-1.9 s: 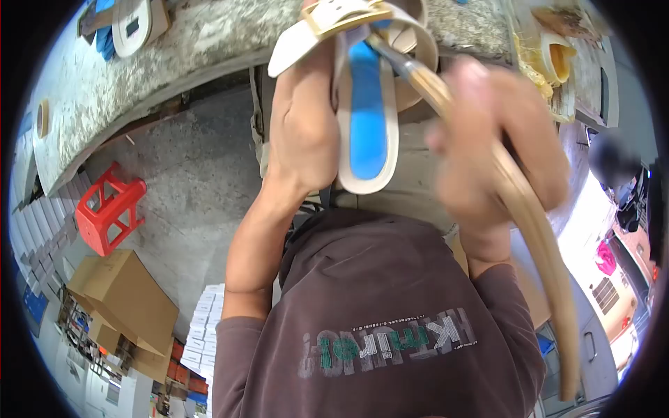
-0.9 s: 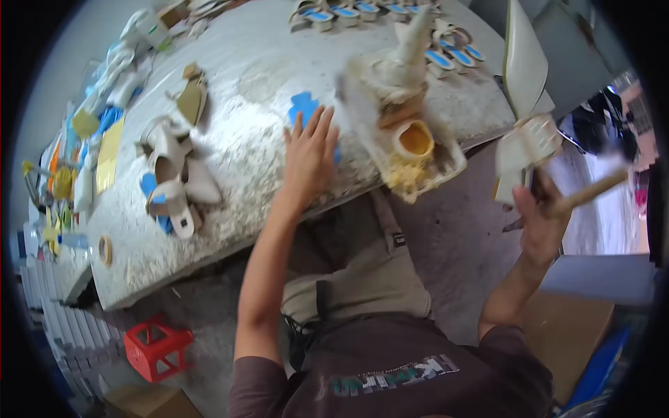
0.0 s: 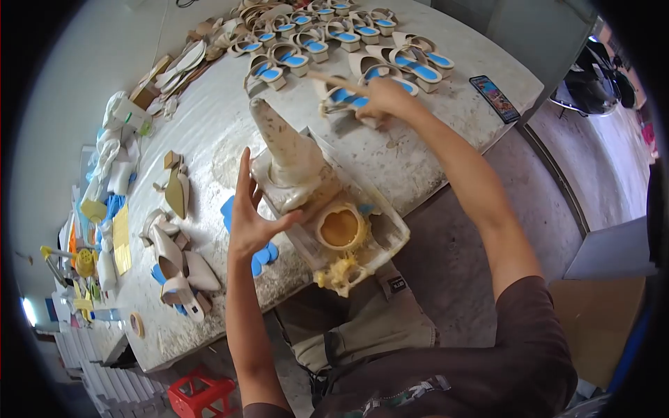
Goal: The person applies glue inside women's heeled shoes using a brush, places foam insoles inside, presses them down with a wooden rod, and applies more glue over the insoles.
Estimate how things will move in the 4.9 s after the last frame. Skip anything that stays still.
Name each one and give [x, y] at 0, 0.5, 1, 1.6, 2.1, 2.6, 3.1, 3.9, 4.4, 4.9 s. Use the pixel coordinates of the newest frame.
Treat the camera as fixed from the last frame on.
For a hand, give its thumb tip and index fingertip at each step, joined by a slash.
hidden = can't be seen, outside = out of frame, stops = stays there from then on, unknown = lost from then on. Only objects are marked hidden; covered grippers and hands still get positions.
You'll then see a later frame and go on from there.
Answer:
wooden-handled glue brush: [350, 87] [440, 167] [397, 343] [393, 247] [424, 248] [288, 337] [278, 341] [276, 366] [294, 369] [276, 349]
cream buckled heeled shoe: [175, 275] [175, 275] [174, 268] [269, 317] [267, 325] [270, 330] [278, 329] [276, 324] [256, 329] [256, 319]
left hand: [303, 216]/[248, 149] [114, 366]/[104, 348] [195, 286]/[182, 290] [266, 347]/[275, 319] [247, 335]/[263, 318] [248, 335]/[250, 313] [252, 331]/[250, 315] [248, 330]/[250, 314] [242, 338]/[234, 317] [245, 337]/[237, 316]
right hand: [359, 117]/[377, 107] [417, 189]/[424, 170] [409, 353]/[388, 314] [381, 233]/[376, 233] [471, 241]/[440, 240] [262, 320]/[266, 322] [269, 332]/[271, 331] [286, 376]/[272, 366] [311, 402]/[295, 382] [265, 332]/[261, 328]

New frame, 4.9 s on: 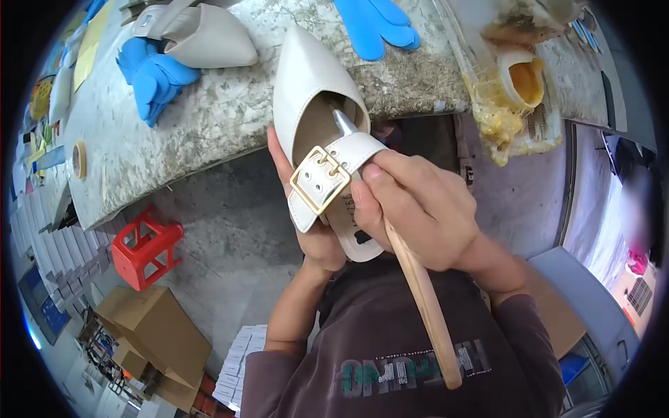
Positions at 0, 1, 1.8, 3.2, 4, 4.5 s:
wooden-handled glue brush: [395, 230] [581, 290] [534, 307] [342, 184] [623, 178] [623, 157]
cream buckled heeled shoe: [326, 146] [305, 161] [325, 163] [331, 154] [348, 134] [356, 138]
blue foam insole: [374, 21] [374, 21] [386, 223] [338, 172] [334, 162] [344, 174]
left hand: [301, 184]/[272, 132] [253, 181]/[271, 144] [273, 187]/[330, 155] [346, 236]/[348, 172] [309, 161]/[352, 141] [314, 184]/[354, 152]
right hand: [366, 182]/[374, 172] [582, 328]/[587, 287] [378, 180]/[393, 107] [358, 182]/[341, 152] [618, 153]/[600, 136] [646, 177]/[631, 160]

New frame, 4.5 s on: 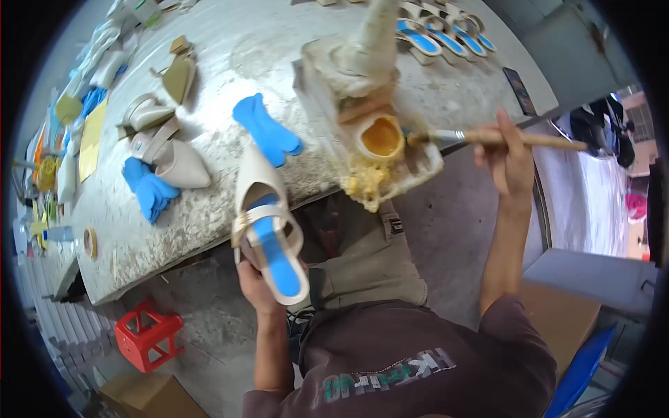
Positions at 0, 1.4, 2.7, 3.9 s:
wooden-handled glue brush: [491, 138] [319, 285] [383, 30] [467, 184]
cream buckled heeled shoe: [268, 222] [269, 235] [380, 31] hidden
blue foam insole: [274, 246] [281, 248] [384, 38] hidden
left hand: [247, 252]/[270, 230] [243, 237]/[263, 214] [345, 112]/[293, 31] [124, 241]/[129, 239]
right hand: [527, 134]/[503, 134] [311, 259]/[323, 271] [386, 58]/[396, 49] [430, 182]/[423, 165]

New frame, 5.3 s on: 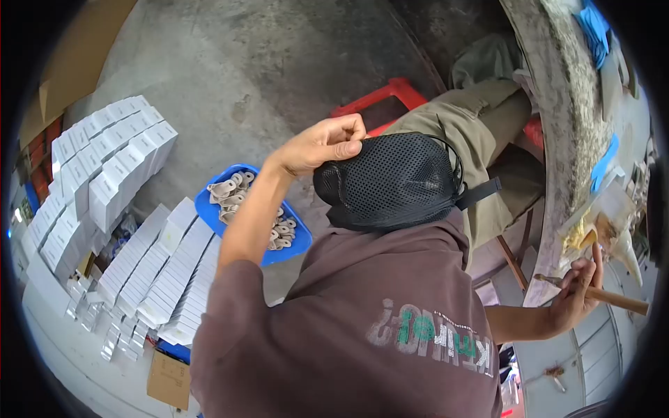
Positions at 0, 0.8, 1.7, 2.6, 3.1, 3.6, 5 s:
wooden-handled glue brush: [591, 293] [594, 297] [580, 287] [604, 275] [600, 272] [600, 270] [509, 243]
left hand: [357, 146]/[353, 146] [384, 132]/[392, 142] [394, 162]/[382, 150] [341, 202]/[354, 176] [315, 238]/[350, 191] [340, 237]/[353, 190] [409, 270]/[404, 275]
right hand: [592, 267]/[597, 245] [598, 270]/[604, 248] [586, 263]/[590, 245] [602, 245]/[607, 222] [599, 247]/[602, 221] [599, 244]/[602, 221] [486, 272]/[496, 230]

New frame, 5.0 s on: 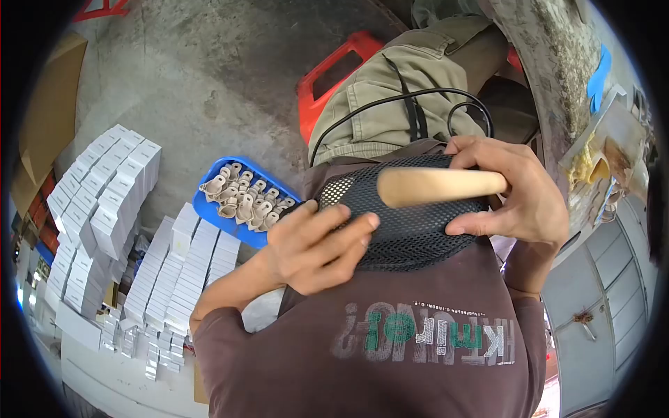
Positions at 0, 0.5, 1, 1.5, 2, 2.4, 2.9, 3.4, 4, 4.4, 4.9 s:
wooden-handled glue brush: [481, 184] [499, 200] [491, 203] [458, 155] [450, 154] [533, 141] [581, 294] [544, 291] [579, 292] [605, 252] [608, 287]
cream buckled heeled shoe: hidden hidden hidden hidden hidden hidden hidden hidden hidden [556, 76] [552, 48]
left hand: [356, 235]/[349, 242] [334, 263]/[316, 203] [337, 253]/[318, 198] [332, 132]/[331, 111] [307, 171]/[328, 139] [309, 165]/[326, 133] outside unknown
right hand: [455, 226]/[459, 169] [454, 234]/[454, 155] [479, 234]/[460, 163] [459, 157]/[457, 113] [446, 155]/[442, 113] [512, 141]/[513, 118] [592, 311]/[598, 264] [549, 308]/[548, 278] [581, 303]/[582, 272] [616, 217]/[607, 214] [610, 284]/[610, 268]

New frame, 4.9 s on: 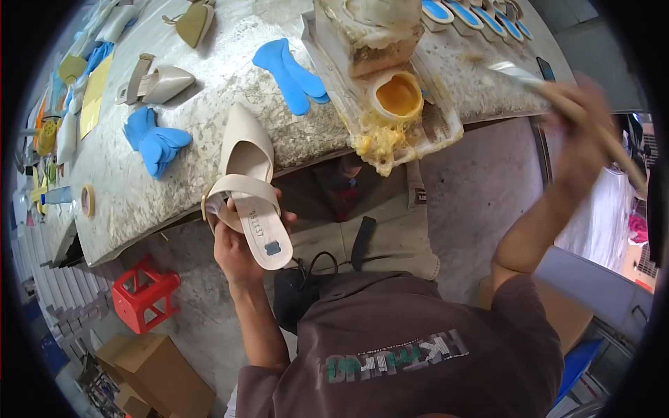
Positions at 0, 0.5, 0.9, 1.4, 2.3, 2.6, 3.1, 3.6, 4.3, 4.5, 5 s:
wooden-handled glue brush: [565, 104] [322, 244] [297, 202] [291, 206] [282, 257] [272, 245] [304, 272] [285, 236] [305, 300] [512, 150] [263, 44]
cream buckled heeled shoe: [249, 188] [271, 197] [264, 203] [263, 202] [266, 200] [262, 197] [264, 198] [262, 196] [263, 204] [248, 202] [256, 181]
left hand: [224, 210]/[257, 186] [260, 215]/[246, 197] [232, 219]/[235, 188] [222, 209]/[238, 184] [224, 206]/[248, 195] [223, 203]/[233, 185] [228, 223]/[232, 196] [241, 220]/[219, 195] [238, 221]/[234, 197] [198, 230]/[222, 191] [212, 212]/[239, 185]
right hand: [558, 101]/[535, 90] [310, 229]/[302, 217] [258, 179]/[266, 178] [267, 188]/[276, 194] [289, 280]/[282, 254] [288, 265]/[264, 251] [299, 279]/[290, 261] [266, 219]/[268, 206] [307, 309]/[312, 298] [552, 180]/[517, 99] [268, 59]/[271, 52]

